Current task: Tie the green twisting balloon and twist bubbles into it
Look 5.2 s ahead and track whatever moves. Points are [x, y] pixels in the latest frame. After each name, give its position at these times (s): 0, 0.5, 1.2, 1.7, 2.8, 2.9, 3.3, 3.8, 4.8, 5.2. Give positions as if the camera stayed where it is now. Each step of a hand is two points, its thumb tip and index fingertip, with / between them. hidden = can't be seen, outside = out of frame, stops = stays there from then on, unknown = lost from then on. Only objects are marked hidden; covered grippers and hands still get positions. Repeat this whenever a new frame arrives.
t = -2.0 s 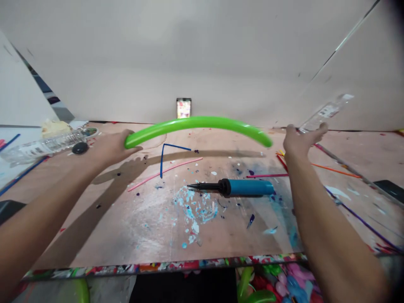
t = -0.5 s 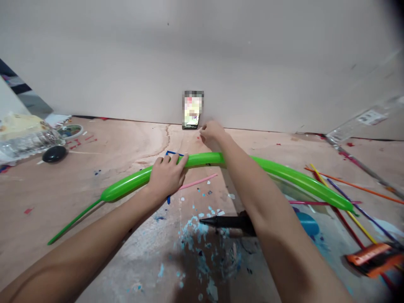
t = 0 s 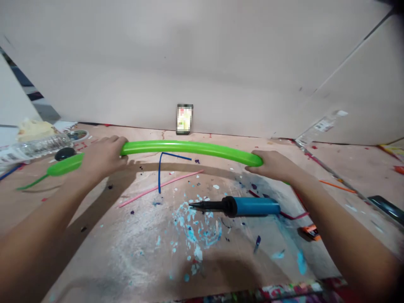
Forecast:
green twisting balloon: [170, 146] [177, 160] [71, 190] [58, 197] [63, 203] [70, 203] [63, 206] [55, 229] [5, 272] [9, 274]
left hand: [128, 154]/[128, 145] [80, 178]/[80, 172] [197, 205]/[185, 189] [201, 209]/[196, 201] [190, 217]/[191, 197] [189, 217]/[190, 200] [186, 221]/[186, 215] [192, 220]/[193, 200] [205, 231]/[196, 220] [200, 216]/[195, 218]
right hand: [246, 167]/[251, 162] [278, 199]/[277, 199] [230, 201]/[228, 194] [222, 210]/[220, 200] [223, 221]/[214, 229] [220, 226]/[211, 234] [203, 243]/[208, 237] [216, 230]/[215, 227] [212, 232]/[214, 226] [208, 226]/[202, 223]

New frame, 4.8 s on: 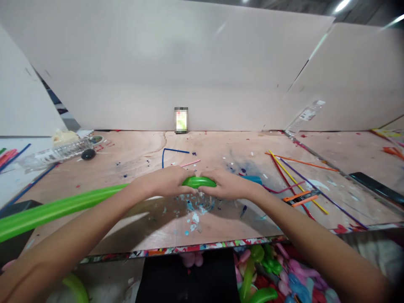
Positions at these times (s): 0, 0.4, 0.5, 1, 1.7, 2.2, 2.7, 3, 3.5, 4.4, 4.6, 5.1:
green twisting balloon: [82, 200] [83, 203] [70, 217] [198, 179] [187, 169] [220, 155] [252, 142] [261, 139] [264, 120] [263, 134] [262, 142] [264, 135]
left hand: [195, 190]/[190, 187] [192, 182]/[190, 186] [193, 182]/[190, 188] [196, 181]/[186, 184] [189, 167]/[183, 167] unknown
right hand: [200, 189]/[203, 189] [198, 187]/[194, 188] [196, 186]/[194, 183] [198, 188]/[198, 174] [195, 178]/[198, 158] [204, 136]/[213, 107] [196, 146]/[187, 148] [202, 153]/[206, 154] [196, 156]/[198, 156] [190, 170]/[189, 165] [194, 167]/[193, 164] [188, 176]/[187, 172]

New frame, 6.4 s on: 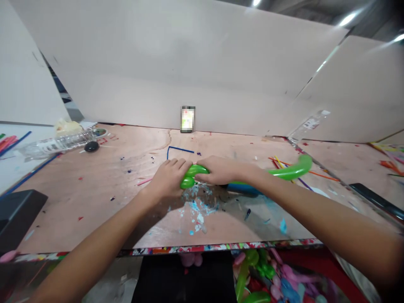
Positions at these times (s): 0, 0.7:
green twisting balloon: [278, 174] [289, 130]
left hand: [187, 183]/[192, 167] [186, 196]/[197, 180]

